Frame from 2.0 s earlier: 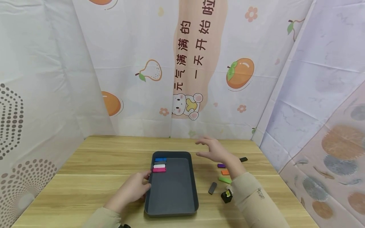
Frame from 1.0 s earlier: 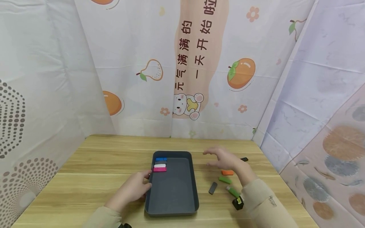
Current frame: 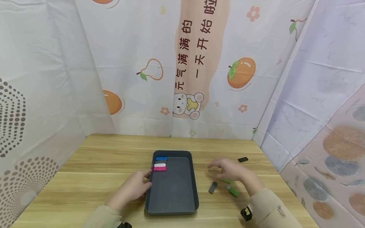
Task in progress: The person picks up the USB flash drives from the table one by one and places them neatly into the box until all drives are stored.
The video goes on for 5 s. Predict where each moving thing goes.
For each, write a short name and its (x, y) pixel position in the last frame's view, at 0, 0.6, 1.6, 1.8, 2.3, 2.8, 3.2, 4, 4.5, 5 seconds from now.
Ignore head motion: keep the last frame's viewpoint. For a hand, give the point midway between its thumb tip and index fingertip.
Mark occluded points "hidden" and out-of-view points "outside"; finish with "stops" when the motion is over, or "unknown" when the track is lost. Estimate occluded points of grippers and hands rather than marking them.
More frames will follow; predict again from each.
gray USB flash drive: (213, 187) (213, 187) (213, 188) (213, 188) (213, 188) (212, 187) (211, 186) (210, 181) (210, 175) (210, 171)
right hand: (211, 174) (212, 182) (212, 189) (213, 190) (213, 189) (213, 189) (213, 188) (212, 183) (212, 178) (212, 176)

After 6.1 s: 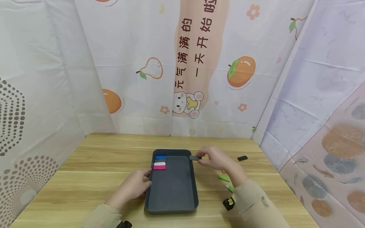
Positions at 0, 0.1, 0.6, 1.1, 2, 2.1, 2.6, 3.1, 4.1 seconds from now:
gray USB flash drive: (194, 158) (193, 156) (186, 153) (179, 152) (168, 151) (167, 152) (163, 156) (160, 162) (158, 169)
right hand: (196, 161) (195, 160) (188, 156) (181, 154) (169, 154) (168, 155) (165, 159) (162, 165) (160, 172)

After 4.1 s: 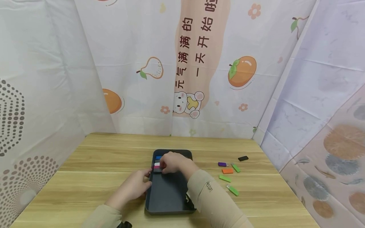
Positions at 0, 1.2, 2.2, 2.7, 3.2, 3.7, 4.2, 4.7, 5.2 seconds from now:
right hand: (160, 173) (160, 174) (161, 171) (167, 164) (178, 155) (187, 149) (200, 146) (210, 147) (218, 148)

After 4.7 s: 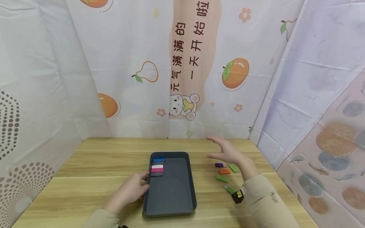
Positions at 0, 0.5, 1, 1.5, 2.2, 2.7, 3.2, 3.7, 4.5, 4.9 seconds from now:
right hand: (206, 147) (214, 149) (219, 152) (221, 159) (221, 163) stops

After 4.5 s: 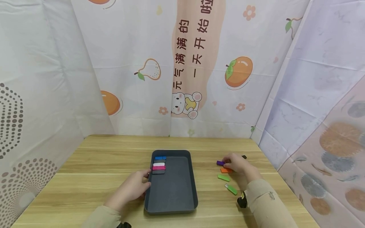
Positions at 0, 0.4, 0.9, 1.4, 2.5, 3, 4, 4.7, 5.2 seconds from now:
purple USB flash drive: (221, 163) (220, 162) (219, 157) (218, 154) (207, 153) (201, 152) (187, 150) (176, 150) (170, 151)
right hand: (222, 166) (222, 165) (221, 161) (221, 158) (209, 157) (203, 156) (188, 154) (177, 153) (171, 155)

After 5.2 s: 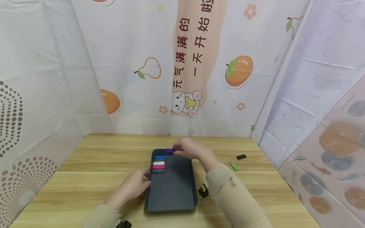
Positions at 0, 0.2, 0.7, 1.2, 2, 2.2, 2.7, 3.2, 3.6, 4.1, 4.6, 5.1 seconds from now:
purple USB flash drive: (170, 150) (168, 151) (163, 157) (159, 162) (156, 170) (156, 171) (155, 173) stops
right hand: (171, 154) (170, 155) (165, 161) (160, 165) (158, 173) (158, 174) (158, 175) (158, 177) (158, 177) (158, 177) (159, 173) (162, 164)

